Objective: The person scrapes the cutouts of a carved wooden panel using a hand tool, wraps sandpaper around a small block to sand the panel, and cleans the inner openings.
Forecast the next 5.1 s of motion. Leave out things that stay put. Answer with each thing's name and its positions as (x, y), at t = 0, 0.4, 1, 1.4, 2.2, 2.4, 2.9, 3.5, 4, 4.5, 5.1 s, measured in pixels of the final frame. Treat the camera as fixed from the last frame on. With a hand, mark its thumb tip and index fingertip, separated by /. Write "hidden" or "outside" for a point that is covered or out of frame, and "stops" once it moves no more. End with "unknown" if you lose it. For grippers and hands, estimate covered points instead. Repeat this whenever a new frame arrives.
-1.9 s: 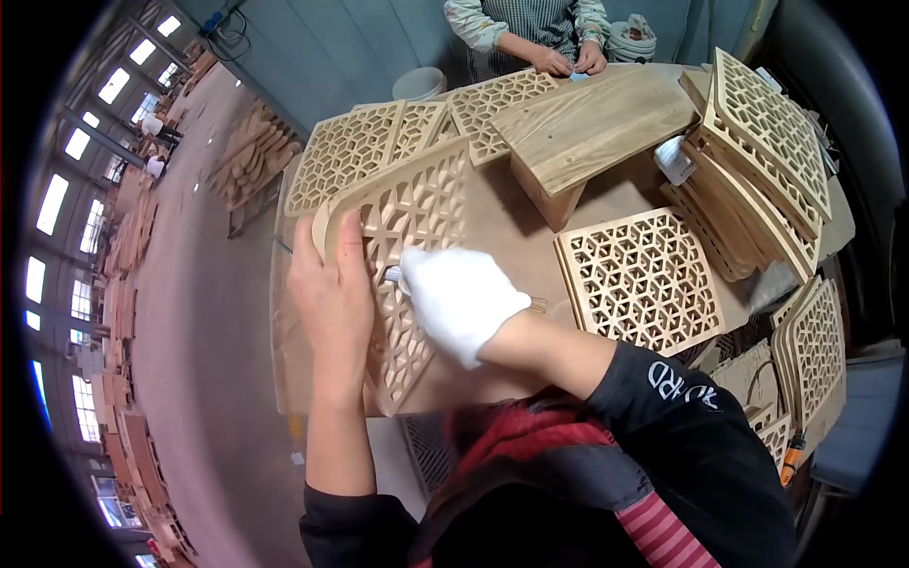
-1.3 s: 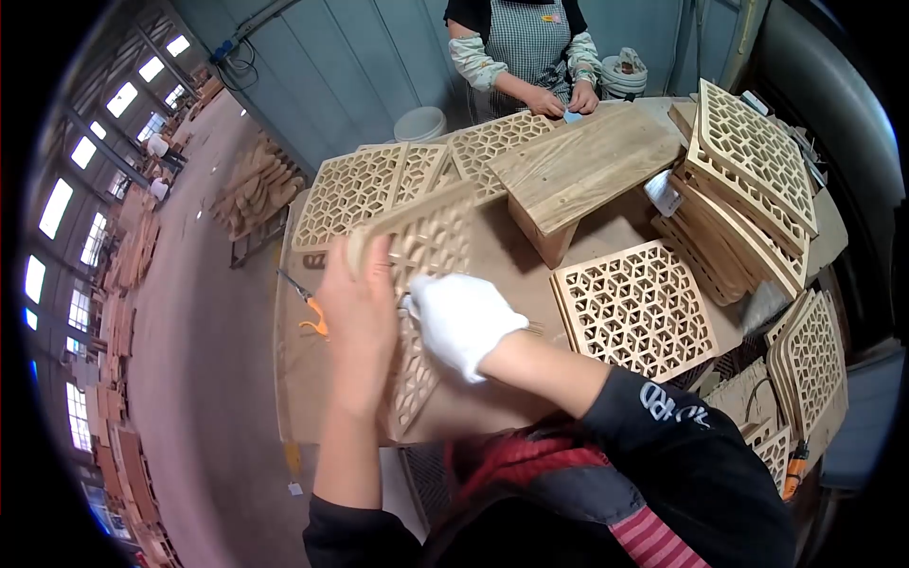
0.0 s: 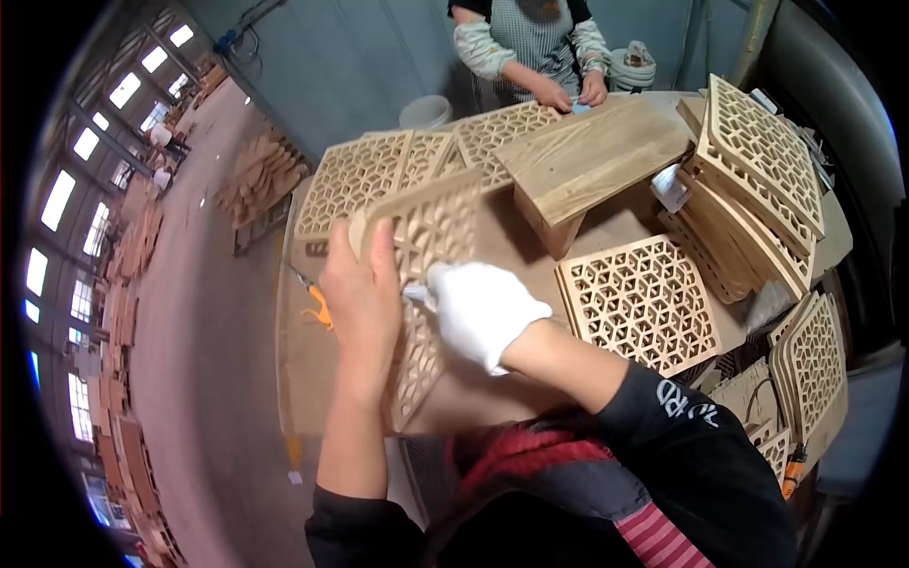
carved wooden lattice panel: (423, 258) (411, 273) (410, 275) (387, 305) (413, 336) (419, 337) (430, 337) (448, 338) stops
thin wooden sanding stick: (476, 308) (472, 316) (504, 336) (524, 349) (558, 310) (560, 307) (563, 315) (533, 341) (499, 336) (469, 296) (394, 45)
worn rolled blue sandpaper: (416, 293) (414, 299) (415, 302) (479, 341) (528, 281) (530, 279) (537, 290) (502, 317) (416, 321) (413, 305) (382, 72)
left hand: (386, 222)/(368, 223) (371, 234)/(354, 231) (381, 249)/(366, 249) (307, 282)/(312, 291) (286, 324)/(311, 323) (298, 324)/(322, 323) (327, 325)/(346, 322) (424, 340)/(414, 332) (418, 320)/(431, 319) (426, 304)/(453, 294) (415, 333)/(429, 328)
right hand: (442, 294)/(445, 292) (438, 305)/(446, 299) (433, 305)/(437, 303) (510, 339)/(523, 341) (553, 304)/(558, 308) (554, 301)/(559, 309) (560, 309)/(565, 318) (524, 344)/(526, 341) (498, 358)/(506, 343) (437, 310)/(447, 297) (392, 55)/(402, 50)

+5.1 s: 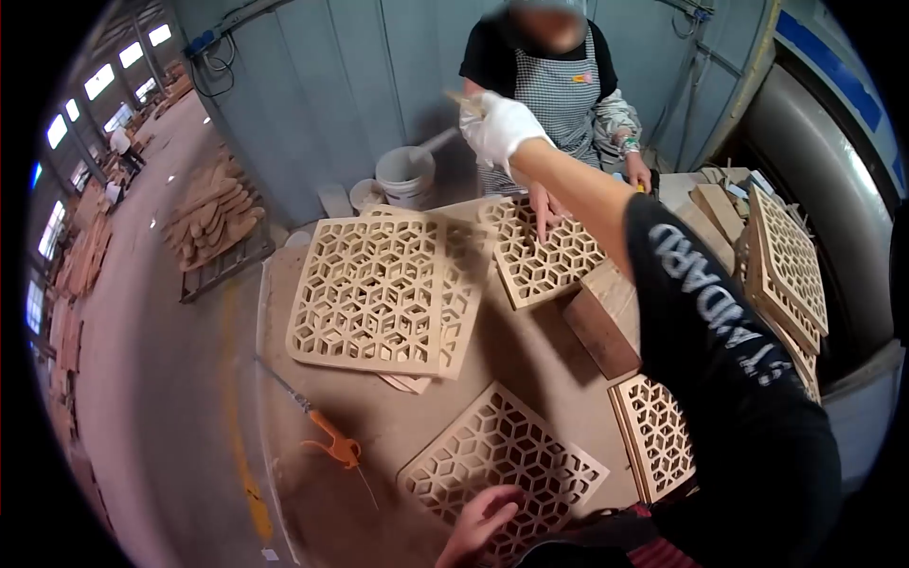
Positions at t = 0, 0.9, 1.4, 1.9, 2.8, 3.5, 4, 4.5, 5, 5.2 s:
thin wooden sanding stick: (466, 102) (682, 336) (736, 390) (862, 315) (808, 238) hidden hidden hidden hidden hidden
left hand: (518, 505)/(521, 490) (599, 482)/(594, 474) (619, 469)/(618, 463) (699, 401)/(705, 384) (707, 315)/(717, 276) stops
right hand: (465, 118)/(473, 112) (689, 357)/(681, 352) (738, 405)/(724, 404) (851, 319)/(847, 327) (803, 244)/(800, 250) (790, 266)/(788, 269) (793, 270)/(792, 273) (790, 270)/(790, 272) (790, 268)/(791, 269) (787, 262)/(788, 263)

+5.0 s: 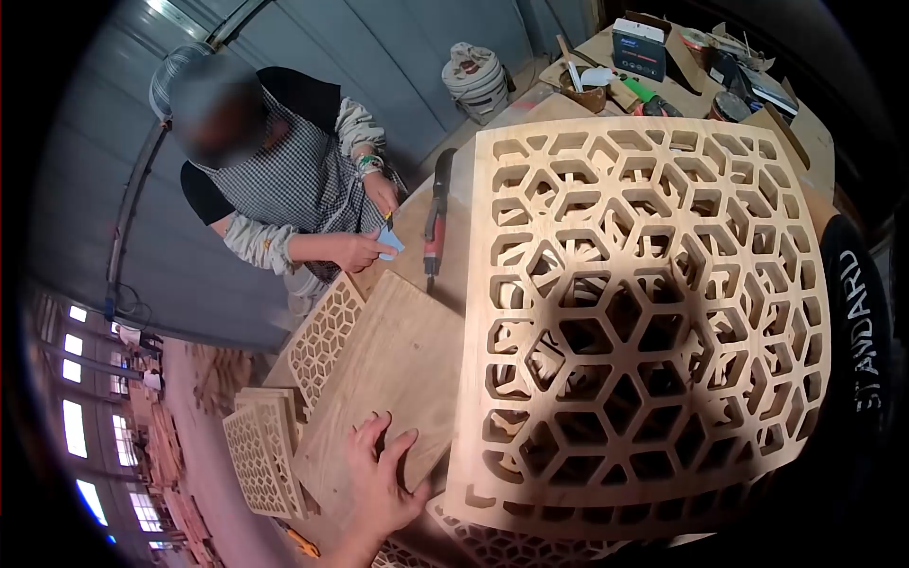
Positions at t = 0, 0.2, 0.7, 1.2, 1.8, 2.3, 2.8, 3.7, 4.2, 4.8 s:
thin wooden sanding stick: hidden hidden (781, 44) outside outside outside outside outside outside outside
half-round blue sandpaper sheet: hidden hidden (755, 57) outside outside outside outside outside outside outside
left hand: (426, 479)/(411, 437) (425, 477)/(413, 435) (424, 478)/(411, 435) (423, 553)/(361, 502) outside outside outside outside outside outside
right hand: (744, 183)/(748, 182) (732, 172)/(737, 171) (764, 47)/(763, 44) outside outside outside outside outside outside outside

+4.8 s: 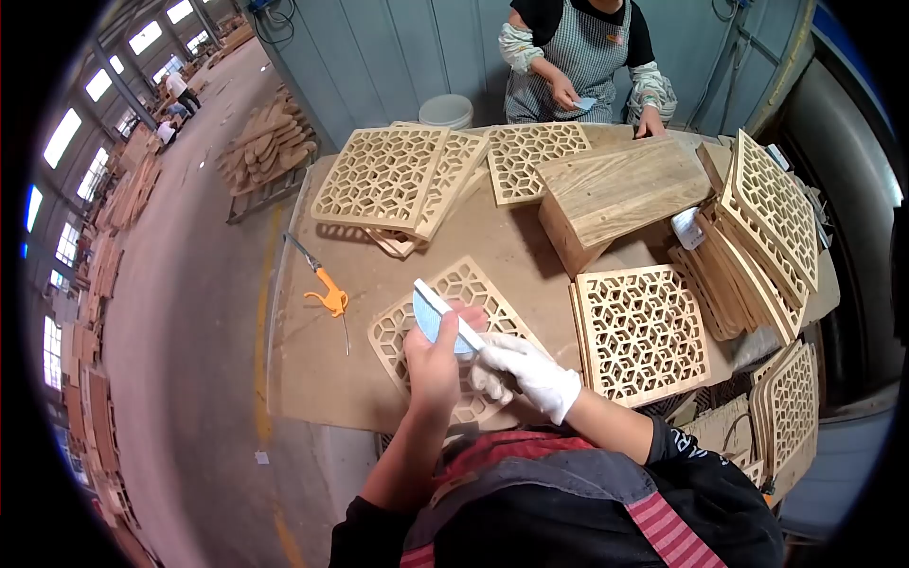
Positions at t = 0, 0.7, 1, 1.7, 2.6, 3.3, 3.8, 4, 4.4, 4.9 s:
thin wooden sanding stick: (477, 345) (477, 333) (473, 338) (474, 364) (473, 350) (471, 366) (464, 362) (460, 354) (466, 357) (497, 383)
half-round blue sandpaper sheet: (440, 319) (448, 317) (443, 317) (443, 327) (446, 322) (441, 322) (438, 324) (431, 323) (433, 329) (483, 359)
left hand: (448, 313)/(456, 304) (447, 311)/(465, 305) (437, 310)/(459, 303) (438, 319)/(458, 318) (431, 317)/(461, 309) (430, 309)/(461, 318) (424, 316)/(459, 336) (416, 327)/(459, 336) (435, 320)/(469, 337) (487, 356)/(526, 379)
right hand: (484, 343)/(478, 357) (482, 340)/(476, 346) (474, 345)/(466, 350) (484, 349)/(483, 381) (472, 350)/(480, 374) (485, 333)/(460, 375) (471, 359)/(479, 388) (466, 355)/(469, 377) (466, 360)/(461, 364) (509, 440)/(477, 398)

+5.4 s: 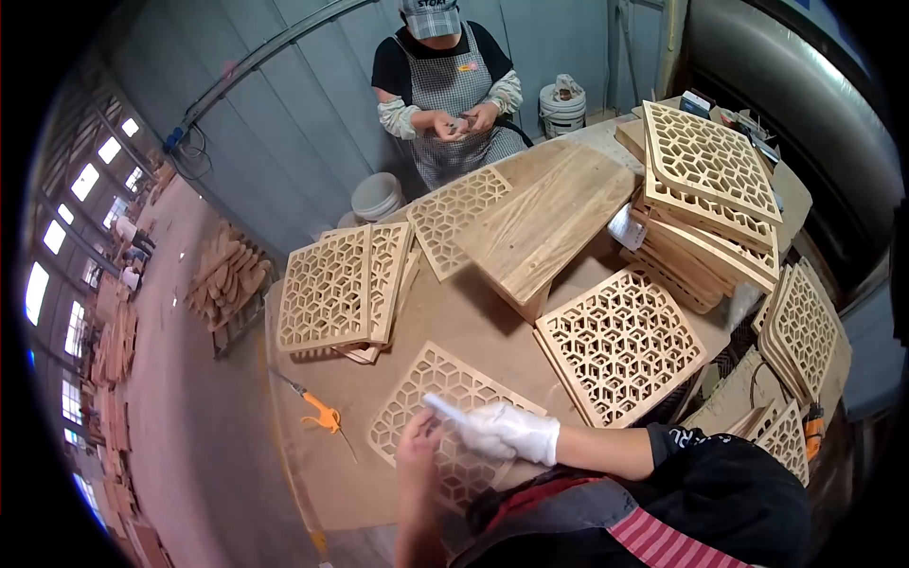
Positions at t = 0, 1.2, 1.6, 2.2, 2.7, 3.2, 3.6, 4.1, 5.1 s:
carved wooden lattice panel: (454, 415) (437, 423) (435, 422) (397, 395) (379, 377) (384, 373) (387, 373) (404, 356) (409, 353)
thin wooden sanding stick: (472, 425) (518, 368) (510, 356) (478, 332) (464, 319) (449, 386) (434, 405) (430, 407) (434, 418)
half-round blue sandpaper sheet: (446, 409) (492, 348) (488, 329) (455, 287) (434, 280) (411, 374) (393, 385) (390, 384) (389, 391)
left hand: (431, 430)/(428, 408) (390, 479)/(395, 469) (376, 475)/(386, 470) (294, 458)/(320, 446) (300, 421)/(304, 419) (319, 426)/(317, 428) (346, 427)/(326, 424) (378, 400)/(354, 385) (379, 399)/(354, 383)
right hand: (471, 424)/(473, 443) (507, 358)/(513, 377) (502, 343)/(504, 364) (466, 303)/(465, 320) (442, 292)/(442, 310) (433, 382)/(442, 393) (393, 384)/(426, 409) (379, 383)/(410, 399) (385, 384)/(415, 422)

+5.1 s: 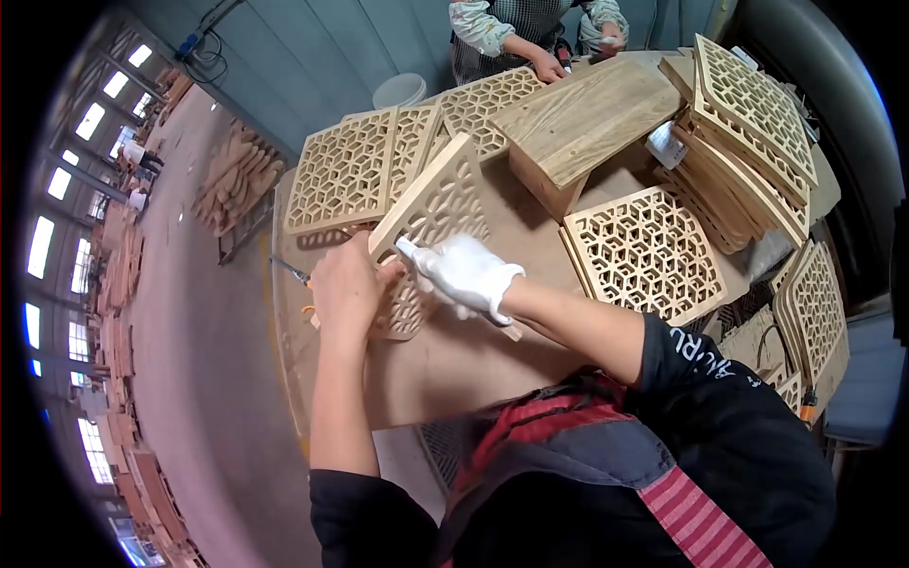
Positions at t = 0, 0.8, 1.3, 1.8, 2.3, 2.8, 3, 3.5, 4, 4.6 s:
carved wooden lattice panel: (430, 227) (427, 230) (427, 227) (432, 227) (434, 231) (428, 230) (421, 234) (408, 241) (407, 235) (383, 205)
thin wooden sanding stick: (459, 288) (476, 273) (472, 280) (467, 274) (470, 289) (472, 294) (490, 290) (510, 297) (512, 296) (587, 206)
half-round blue sandpaper sheet: (411, 251) (432, 239) (423, 248) (426, 242) (432, 264) (435, 282) (456, 274) (480, 277) (481, 274) (589, 156)
left hand: (395, 267)/(369, 247) (393, 269)/(370, 246) (395, 269)/(371, 246) (397, 272)/(373, 251) (395, 268)/(374, 240) (387, 269)/(365, 238) (373, 271)/(354, 235) (334, 287)/(318, 273) (358, 271)/(338, 259) (231, 230)/(249, 222)
right hand: (407, 241)/(435, 291) (435, 236)/(459, 278) (420, 244)/(440, 285) (420, 236)/(440, 271) (452, 277)/(467, 297) (453, 290)/(468, 297) (474, 284)/(487, 298) (498, 291)/(507, 316) (500, 287)/(509, 315) (592, 171)/(560, 188)

